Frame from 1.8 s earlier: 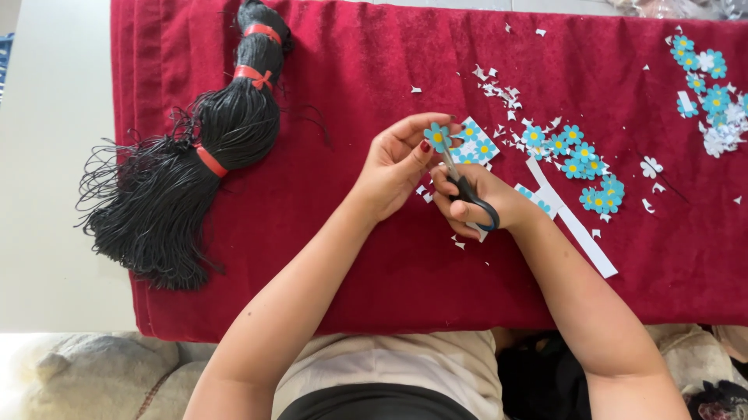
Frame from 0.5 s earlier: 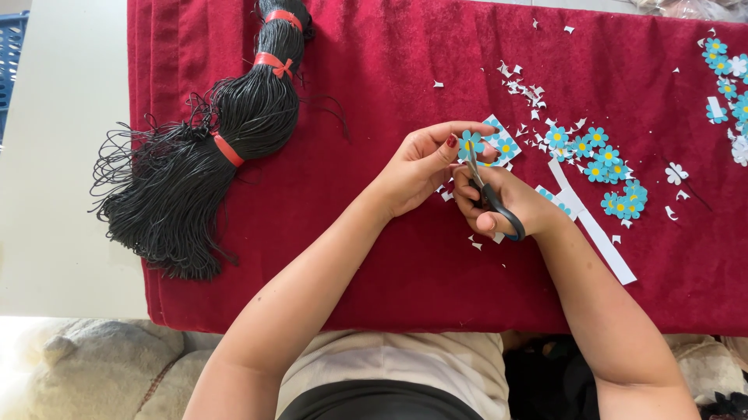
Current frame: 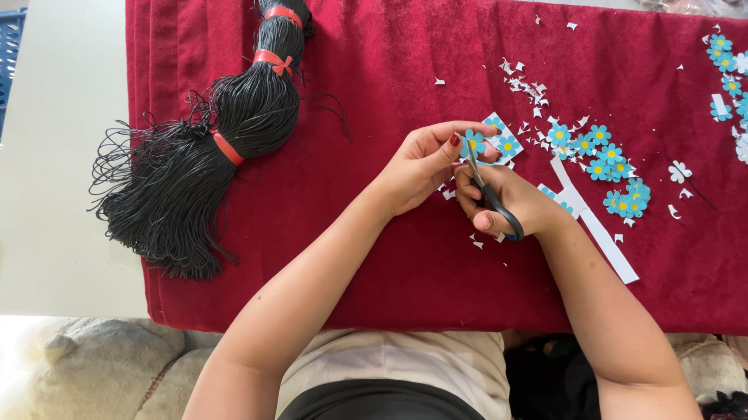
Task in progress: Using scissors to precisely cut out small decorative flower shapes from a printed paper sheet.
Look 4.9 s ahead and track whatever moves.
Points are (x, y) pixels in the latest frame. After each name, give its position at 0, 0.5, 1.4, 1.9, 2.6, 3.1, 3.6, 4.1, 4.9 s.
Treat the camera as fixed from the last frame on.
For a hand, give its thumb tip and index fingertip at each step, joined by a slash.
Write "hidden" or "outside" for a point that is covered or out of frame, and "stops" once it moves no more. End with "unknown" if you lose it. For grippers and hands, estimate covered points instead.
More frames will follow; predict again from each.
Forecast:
black and blue handled scissors: (485, 192) (484, 191) (485, 187) (483, 186) (512, 158) (525, 147) (539, 143) (524, 145) (542, 132)
small blue paper flower: (472, 144) (471, 142) (469, 137) (468, 137) (450, 116) (478, 150) (471, 138) (471, 148) (467, 131)
left hand: (461, 136)/(493, 129) (461, 137)/(492, 125) (458, 139)/(486, 120) (459, 138)/(488, 120) (439, 116)/(455, 89) (476, 151)/(499, 131) (467, 138)/(485, 117) (473, 146)/(483, 130) (458, 133)/(460, 115)
right hand: (473, 226)/(478, 202) (466, 218)/(477, 201) (462, 214)/(478, 199) (459, 212)/(476, 198) (471, 176)/(487, 163) (473, 165)/(505, 155) (485, 158)/(520, 146) (468, 164)/(507, 152) (494, 143)/(525, 138)

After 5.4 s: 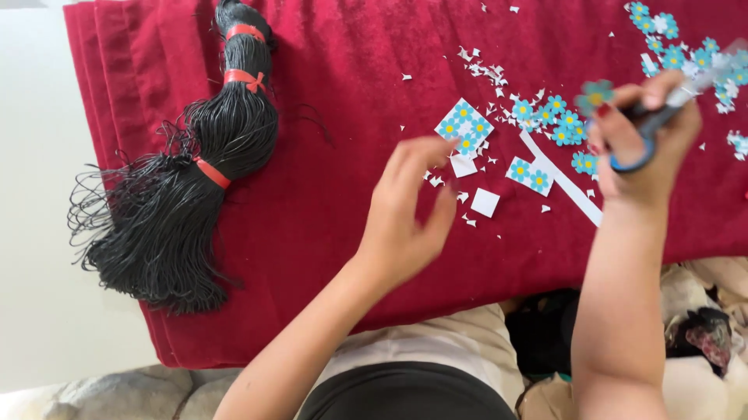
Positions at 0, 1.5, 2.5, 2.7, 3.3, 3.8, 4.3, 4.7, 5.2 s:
black and blue handled scissors: (666, 111) (645, 209) (651, 190) (656, 208) (603, 192) (571, 186) (555, 195) (537, 198) (534, 205)
square paper printed with four blue flowers: (464, 127) (464, 127) (464, 127) (464, 127) (455, 126) (455, 126) (485, 148) (480, 133) (478, 120)
left hand: (442, 187)/(454, 147) (357, 255)/(378, 244) (376, 204)/(392, 196) (376, 194)/(394, 189) (477, 142)/(478, 93) (475, 141)/(473, 109) (489, 149)/(503, 128) (485, 150)/(500, 130) (493, 156)/(492, 117)
right hand: (602, 109)/(647, 109) (620, 178)/(636, 200) (617, 161)/(640, 180) (620, 175)/(656, 192) (558, 177)/(611, 171) (527, 182)/(600, 134) (510, 213)/(574, 169) (502, 218)/(531, 201) (506, 220)/(540, 205)

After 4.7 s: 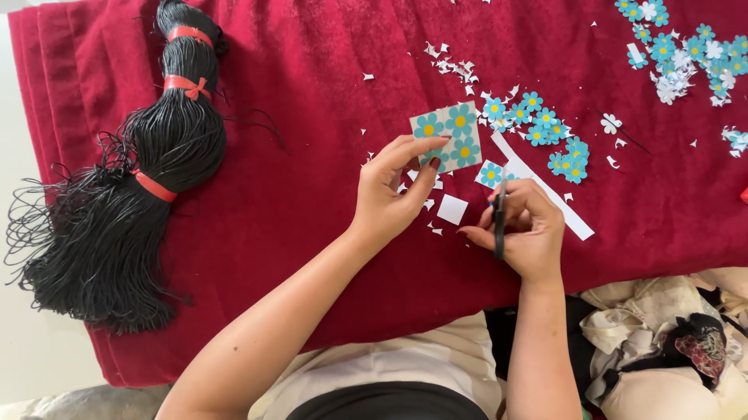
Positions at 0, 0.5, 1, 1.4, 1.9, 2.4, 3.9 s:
black and blue handled scissors: (500, 210) (494, 218) (481, 256) (479, 229) (472, 203) (428, 173) (438, 167)
square paper printed with four blue flowers: (446, 138) (443, 124) (504, 183) (490, 159) (435, 117) (395, 102) (402, 111)
left hand: (434, 162)/(446, 141) (440, 169)/(435, 127) (481, 240)/(494, 178) (466, 219)/(478, 164) (424, 147)/(423, 119) (389, 127)/(379, 115) (406, 136)/(379, 92)
right hand: (464, 231)/(494, 213) (464, 234)/(501, 218) (456, 287)/(475, 242) (465, 274)/(472, 215) (468, 238)/(454, 179) (426, 206)/(400, 158) (440, 198)/(408, 162)

